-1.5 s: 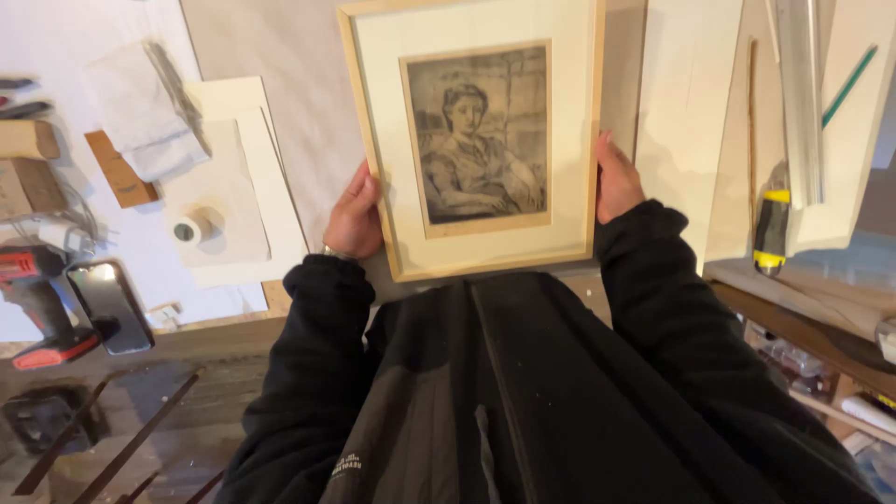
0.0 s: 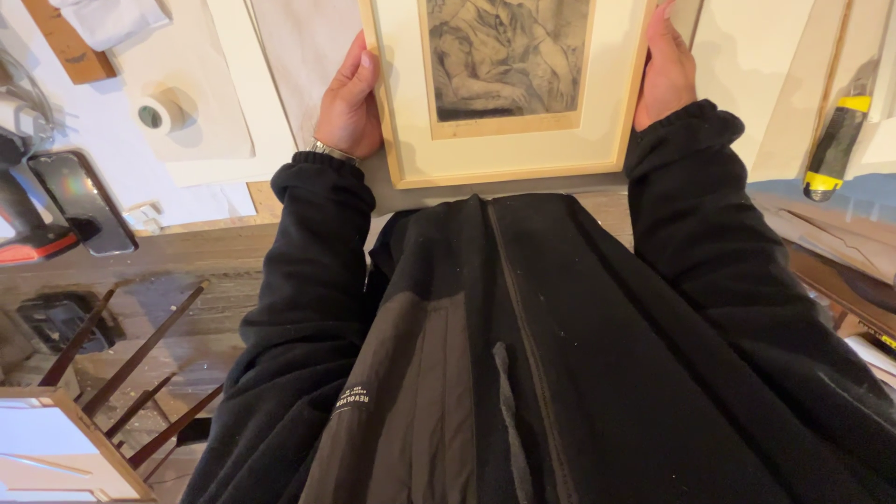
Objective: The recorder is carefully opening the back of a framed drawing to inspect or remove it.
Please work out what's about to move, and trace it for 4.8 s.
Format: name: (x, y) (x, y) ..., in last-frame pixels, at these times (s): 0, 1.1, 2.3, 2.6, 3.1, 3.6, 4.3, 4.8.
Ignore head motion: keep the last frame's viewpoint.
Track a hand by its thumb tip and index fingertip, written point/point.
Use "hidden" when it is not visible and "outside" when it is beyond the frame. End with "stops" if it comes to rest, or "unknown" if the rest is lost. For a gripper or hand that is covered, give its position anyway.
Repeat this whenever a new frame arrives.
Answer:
wooden picture frame with drawing: (507, 42) outside outside outside stops
yellow and black utility knife: (839, 137) (839, 137) (839, 137) (839, 137) (839, 137) (839, 137) (839, 137) (820, 119)
left hand: (365, 55)/(386, 17) (367, 48)/(385, 14) (353, 29)/outside (349, 30)/outside (347, 27)/outside (353, 30)/outside (362, 27)/outside (345, 26)/outside
right hand: (670, 7)/(626, 16) outside outside outside outside outside outside (801, 112)/(847, 104)

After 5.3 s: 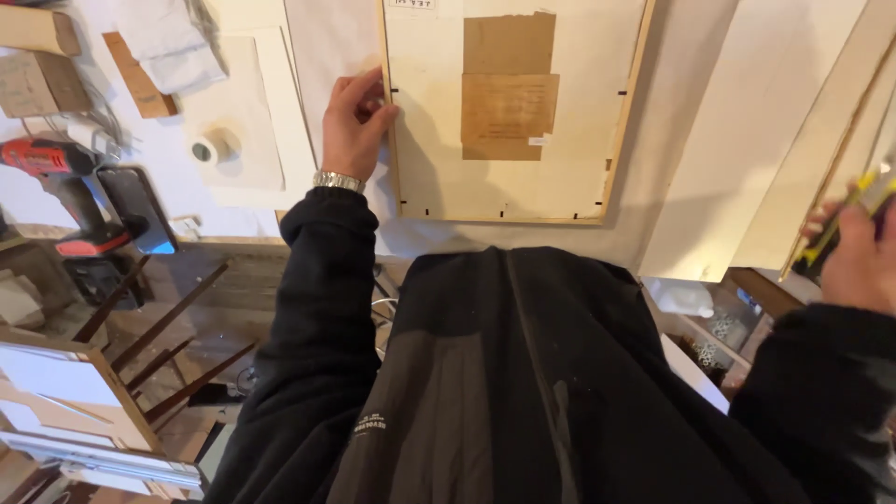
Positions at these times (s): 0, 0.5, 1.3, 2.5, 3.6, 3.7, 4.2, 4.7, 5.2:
yellow and black utility knife: (844, 221) (452, 121) (450, 123) (474, 104) (422, 5) (423, 4) (421, 5) outside outside
left hand: (394, 111)/(382, 70) (399, 125)/(388, 72) (404, 127)/(397, 77) (392, 86)/(385, 63) (386, 43)/outside (387, 43)/outside (384, 42)/outside (376, 29)/outside outside
right hand: (843, 220)/(852, 208) (448, 123)/(460, 130) (444, 124)/(459, 134) (473, 82)/(471, 99) outside/(421, 7) outside/(421, 1) outside/(419, 3) outside (431, 12)/outside

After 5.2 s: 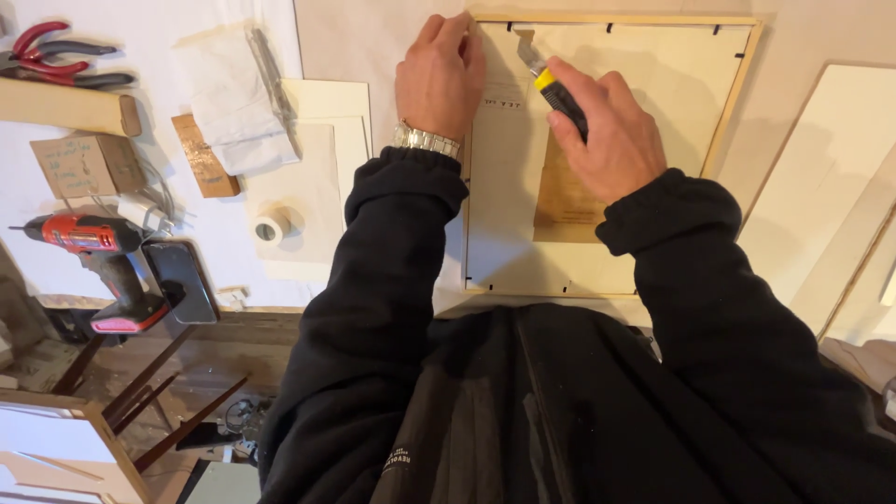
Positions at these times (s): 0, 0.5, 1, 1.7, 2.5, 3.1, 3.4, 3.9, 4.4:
yellow and black utility knife: (560, 98) (550, 87) (547, 88) (696, 90) (684, 94) (683, 96) (681, 97) (680, 102) (658, 106)
left hand: (472, 36)/(469, 21) (478, 35)/(470, 20) (479, 37)/(472, 22) (519, 17)/(525, 4) (530, 20)/(523, 20) (511, 18)/(504, 13) (512, 19)/(507, 13) (515, 24)/(519, 25) (574, 64)/(586, 8)
right hand: (553, 119)/(557, 62) (544, 104)/(542, 51) (543, 107)/(542, 56) (685, 108)/(714, 67) (672, 106)/(698, 67) (668, 107)/(694, 69) (666, 112)/(690, 68) (664, 116)/(695, 77) (650, 122)/(658, 81)

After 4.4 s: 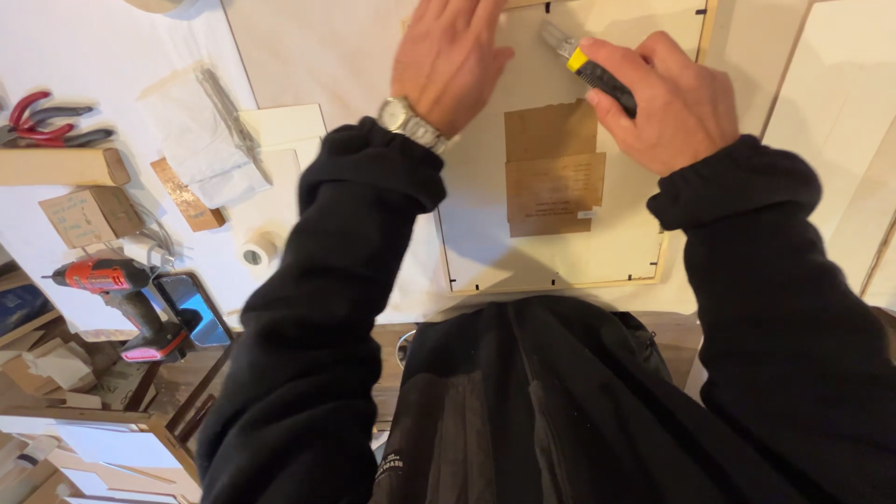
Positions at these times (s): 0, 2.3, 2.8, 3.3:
yellow and black utility knife: (599, 78) (625, 99) (616, 101) (611, 96)
right hand: (596, 97)/(593, 53) (637, 105)/(621, 59) (630, 107)/(614, 62) (624, 102)/(611, 57)

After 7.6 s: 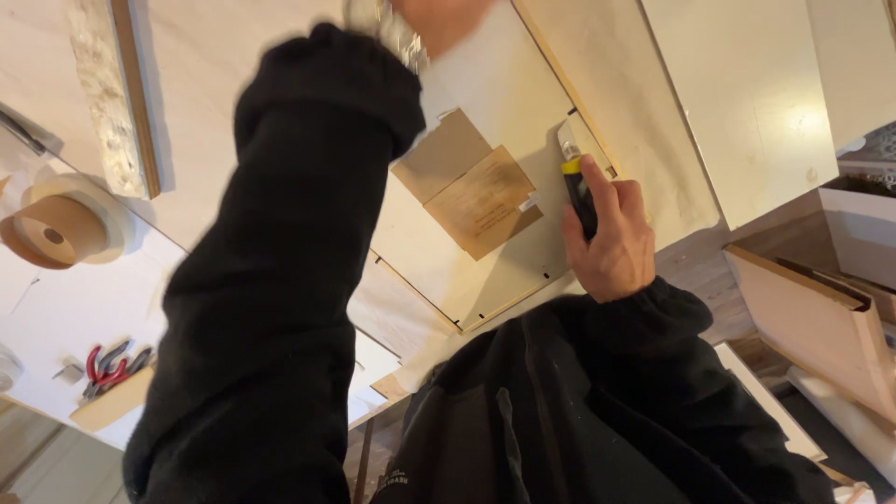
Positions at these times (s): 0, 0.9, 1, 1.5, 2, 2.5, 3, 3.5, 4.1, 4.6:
yellow and black utility knife: (578, 189) (598, 173) (604, 174) (620, 249) (611, 246) (607, 243) (602, 245) (644, 245) (681, 249) (696, 141)
left hand: (495, 51)/(508, 11) (536, 134)/(553, 97) (536, 123)/(543, 99) (531, 95)/(536, 90) (584, 215)/(617, 167) (582, 213)/(606, 169) (581, 213)/(599, 178) (587, 199)/(597, 178) (591, 191)/(578, 189) (530, 271)/(512, 249)
right hand: (567, 212)/(587, 158) (581, 190)/(616, 155) (588, 192)/(621, 150) (607, 269)/(628, 228) (600, 266)/(618, 225) (598, 265)/(613, 221) (593, 268)/(608, 223) (624, 260)/(661, 222) (688, 244)/(688, 230) (621, 187)/(634, 173)

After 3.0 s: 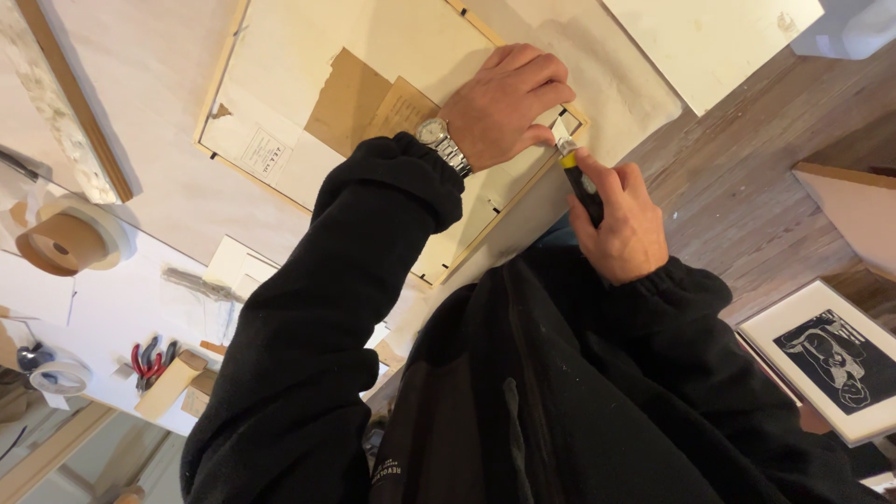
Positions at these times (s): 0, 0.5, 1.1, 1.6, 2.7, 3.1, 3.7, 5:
yellow and black utility knife: (578, 179) (624, 172) (667, 170) (667, 38) (544, 111) (545, 113) (554, 98) (536, 147)
small black metal tab: (496, 210) (496, 210) (496, 210) (496, 210) (496, 210) (517, 224) (504, 205) hidden
left hand: (550, 147)/(562, 102) (556, 130)/(560, 104) (562, 120)/(547, 120) (508, 218)/(482, 198) (540, 194)/(516, 193) (537, 192)/(518, 193) (538, 192)/(529, 200) (523, 216)/(497, 213)
right hand: (572, 206)/(581, 153) (604, 192)/(641, 143) (673, 164)/(673, 148) (589, 110)/(604, 90) (523, 182)/(526, 166) (529, 182)/(533, 166) (518, 164)/(523, 141) (508, 212)/(511, 193)

